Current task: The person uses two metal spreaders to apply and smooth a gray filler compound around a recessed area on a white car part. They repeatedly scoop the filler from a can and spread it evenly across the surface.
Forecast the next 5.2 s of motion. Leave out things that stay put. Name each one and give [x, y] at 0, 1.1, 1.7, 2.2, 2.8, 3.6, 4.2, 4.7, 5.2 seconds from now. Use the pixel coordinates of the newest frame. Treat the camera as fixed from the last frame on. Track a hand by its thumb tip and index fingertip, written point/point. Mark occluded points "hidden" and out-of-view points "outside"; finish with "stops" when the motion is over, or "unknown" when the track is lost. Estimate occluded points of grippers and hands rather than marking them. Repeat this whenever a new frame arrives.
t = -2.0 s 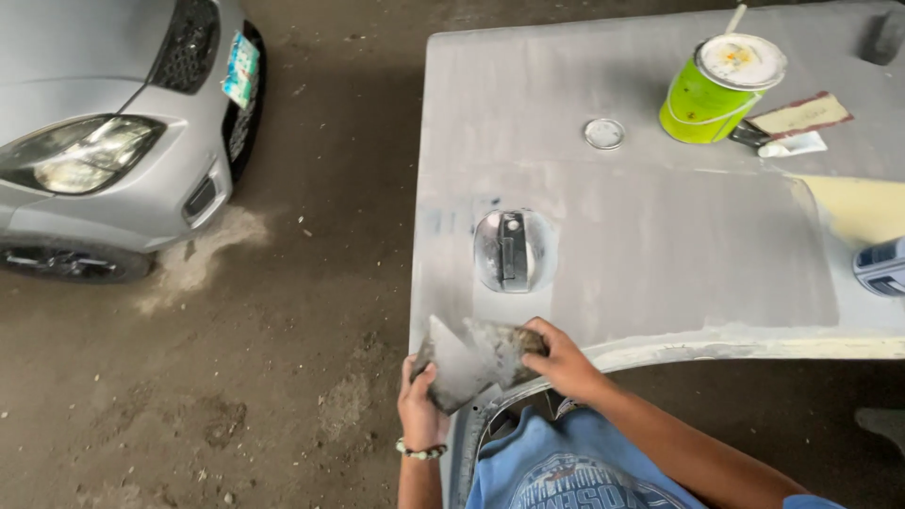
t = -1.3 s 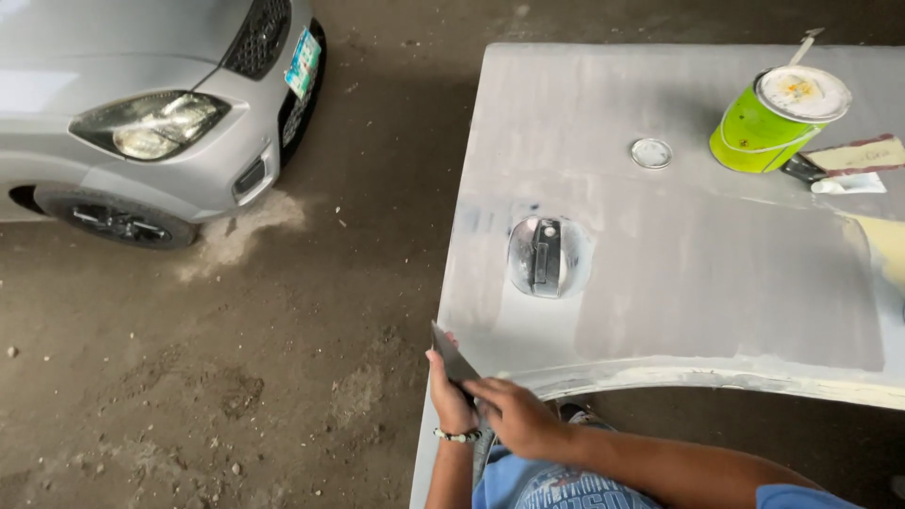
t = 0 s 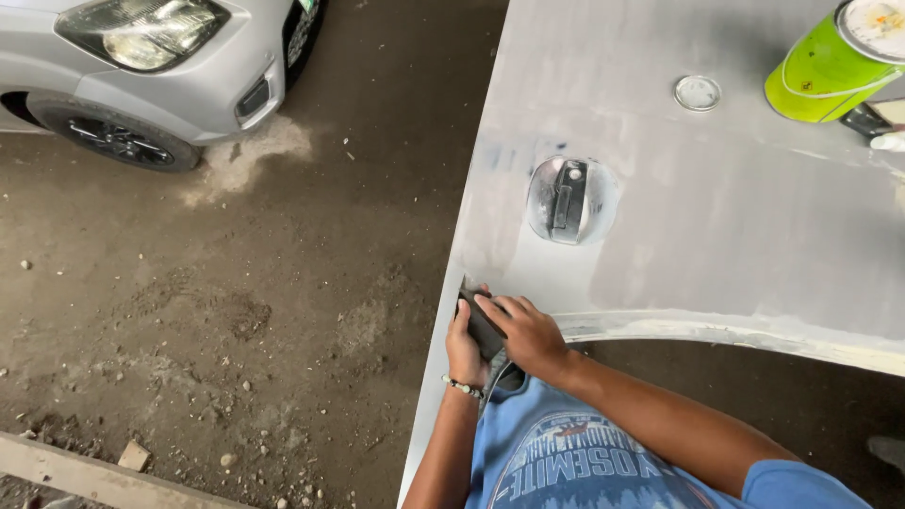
gray metal spreader: [471, 291] [546, 284] [549, 279] [549, 277] [544, 271] [548, 274] [550, 272] [546, 269] [542, 267]
gray metal spreader: [484, 327] [580, 301] [587, 304] [592, 297] [588, 289] [585, 300] [582, 305] [576, 292] [574, 284]
left hand: [460, 301]/[482, 289] [538, 300]/[520, 295] [541, 305]/[523, 272] [547, 300]/[504, 266] [543, 298]/[508, 266] [532, 318]/[538, 299] stops
right hand: [506, 332]/[480, 297] [561, 335]/[546, 292] [567, 319]/[551, 296] [569, 313]/[553, 290] [564, 306]/[550, 284] [558, 313]/[546, 289] [554, 316]/[543, 289] [553, 302]/[543, 279] [544, 296]/[540, 271]

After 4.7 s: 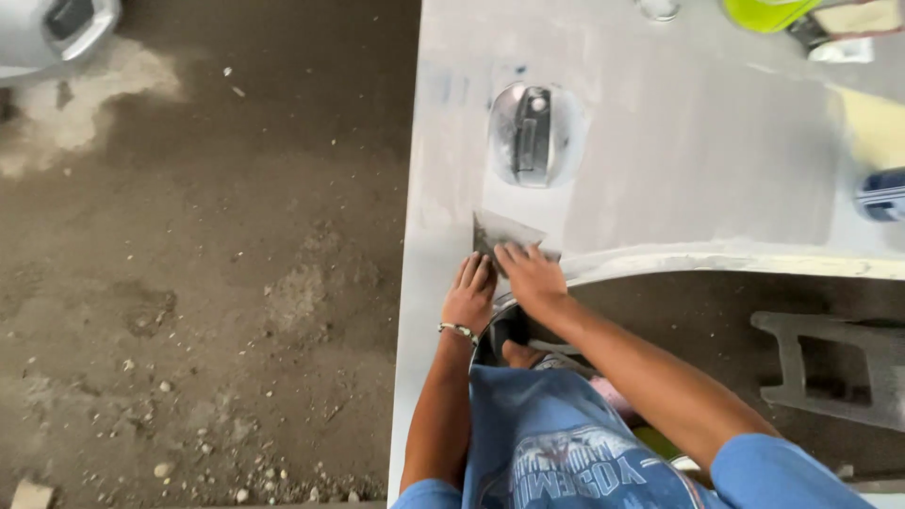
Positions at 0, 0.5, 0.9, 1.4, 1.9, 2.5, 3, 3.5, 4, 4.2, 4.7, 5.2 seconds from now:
gray metal spreader: [537, 257] [534, 248] [538, 258] [538, 249] [538, 245] [560, 279] [554, 247] [560, 269] [563, 265] [562, 245] [571, 261] [546, 239]
left hand: [488, 292]/[494, 265] [492, 291]/[498, 266] [494, 291]/[498, 272] [498, 290]/[502, 268] [501, 283]/[500, 263] [503, 286]/[502, 260] [502, 286]/[502, 258] [501, 287]/[503, 259] [502, 282]/[501, 256] [505, 285]/[504, 261] [514, 277]/[505, 252] [501, 273]/[500, 264]
right hand: [515, 271]/[501, 248] [504, 266]/[496, 239] [514, 275]/[500, 253] [509, 261]/[499, 239] [512, 263]/[499, 235] [536, 289]/[522, 262] [536, 259]/[524, 237] [537, 287]/[520, 260] [540, 280]/[527, 254] [546, 258]/[535, 231] [547, 277]/[533, 251] [530, 259]/[512, 234]

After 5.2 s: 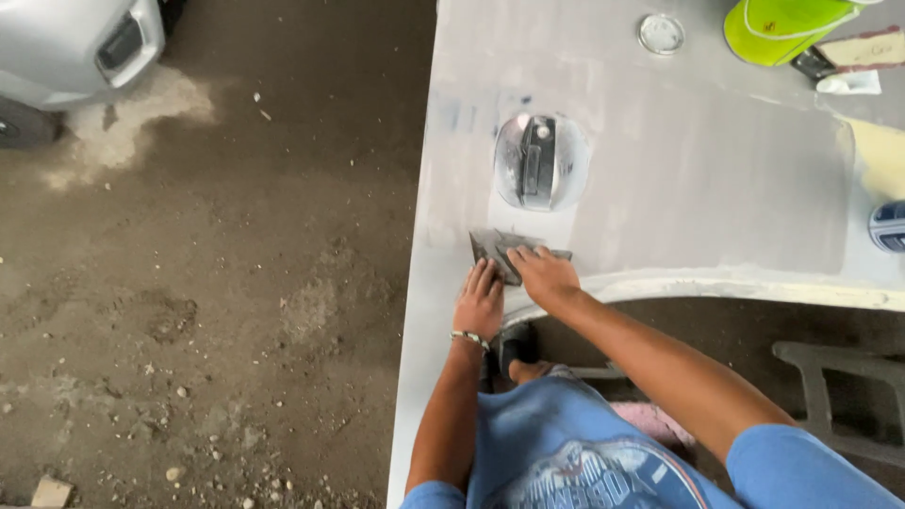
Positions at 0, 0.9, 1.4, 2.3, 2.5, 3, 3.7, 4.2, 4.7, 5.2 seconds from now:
gray metal spreader: [544, 256] [559, 260] [568, 262] [562, 267] [564, 276] [552, 260] [550, 271] [549, 259] [546, 262] [541, 236]
left hand: [499, 288]/[498, 279] [513, 279]/[480, 252] [512, 282]/[482, 245] [510, 282]/[480, 244] [510, 283]/[480, 244] [504, 280]/[475, 239] [507, 281]/[475, 246] stops
right hand: [528, 275]/[511, 249] [542, 285]/[520, 264] [543, 285]/[531, 265] [531, 285]/[519, 262] [532, 290]/[520, 266] [526, 281]/[518, 262] [519, 286]/[512, 265] [506, 286]/[503, 253] [509, 282]/[501, 253] [506, 255]/[500, 231]

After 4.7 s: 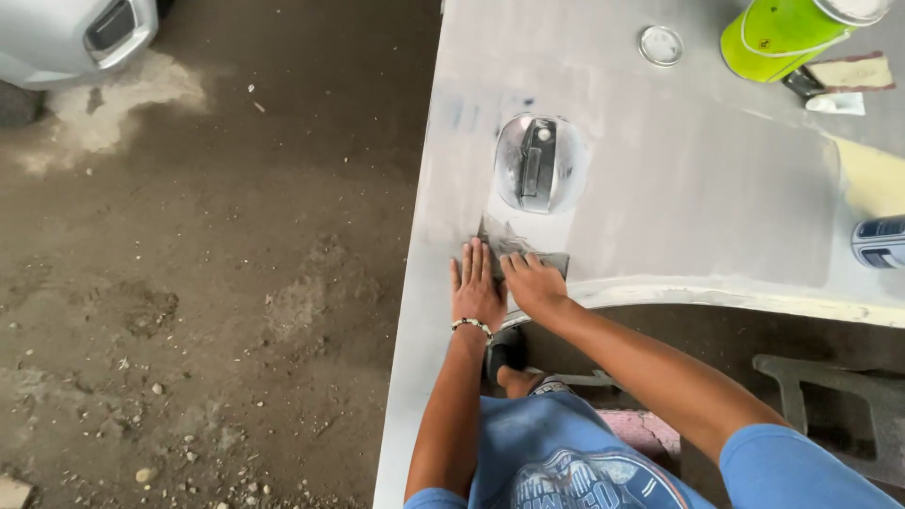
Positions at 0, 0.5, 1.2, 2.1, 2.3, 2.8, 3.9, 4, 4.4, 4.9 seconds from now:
gray metal spreader: [496, 243] [490, 239] [497, 236] [495, 234] [487, 227] [501, 231] [487, 239] stops
gray metal spreader: [547, 263] [542, 237] [541, 256] [536, 257] [530, 240] [541, 253] [534, 242] [535, 239] [537, 250] [536, 237]
right hand: [509, 282]/[503, 253] [507, 255]/[502, 230] [506, 276]/[497, 255] [500, 272]/[495, 248] [498, 252]/[500, 241] [498, 260]/[494, 242] [493, 252]/[490, 232] [497, 249]/[497, 238] [492, 257]/[489, 235] [499, 241]/[496, 225]

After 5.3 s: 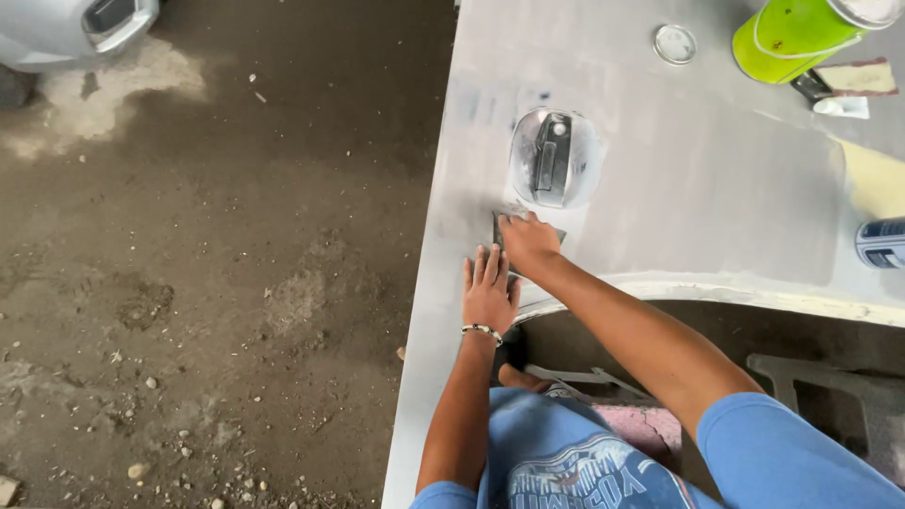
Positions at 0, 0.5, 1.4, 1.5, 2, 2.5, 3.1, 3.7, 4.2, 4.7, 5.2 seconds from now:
gray metal spreader: [502, 233] [503, 233] [498, 232] [501, 236] [500, 228] [514, 244] [536, 235] [547, 233] [547, 232] [549, 241] [547, 226]
gray metal spreader: [550, 235] [550, 236] [543, 234] [548, 231] [547, 239] [565, 264] [572, 258] [570, 260] [570, 255] [571, 274] [576, 246]
left hand: [518, 280]/[504, 253] [519, 280]/[504, 253] [517, 277]/[503, 252] [521, 278]/[506, 252] [519, 282]/[506, 256] [523, 293]/[507, 261] [547, 299]/[535, 266] [539, 303]/[535, 271] [537, 301]/[535, 274] [538, 307]/[532, 265] [538, 294]/[529, 258]
right hand: [512, 246]/[508, 226] [508, 250]/[503, 226] [503, 241]/[505, 222] [499, 243]/[497, 219] [501, 242]/[500, 222] [527, 281]/[523, 246] [536, 267]/[531, 241] [533, 273]/[529, 246] [531, 275]/[524, 244] [532, 270]/[529, 241] [532, 259]/[533, 238]

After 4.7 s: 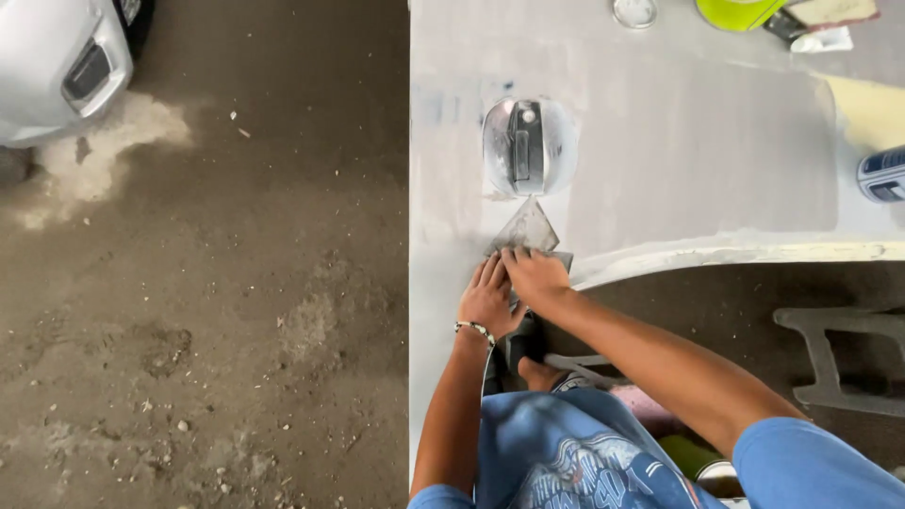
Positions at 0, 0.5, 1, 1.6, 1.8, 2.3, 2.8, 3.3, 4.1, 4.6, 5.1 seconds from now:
gray metal spreader: [526, 232] [522, 217] [518, 225] [516, 227] [519, 234] [514, 239] [517, 235] [512, 247] stops
gray metal spreader: [556, 262] [559, 232] [560, 246] [565, 247] [562, 251] [559, 257] [558, 262] [560, 227] [559, 223] [569, 269] [567, 244]
right hand: [517, 263]/[509, 235] [516, 252]/[514, 231] [513, 251]/[512, 233] [530, 271]/[522, 235] [528, 269]/[517, 241] [519, 273]/[510, 244] [517, 264]/[511, 240] [523, 261]/[518, 225] [525, 242]/[516, 221] [529, 276]/[524, 247] [559, 262]/[552, 240]

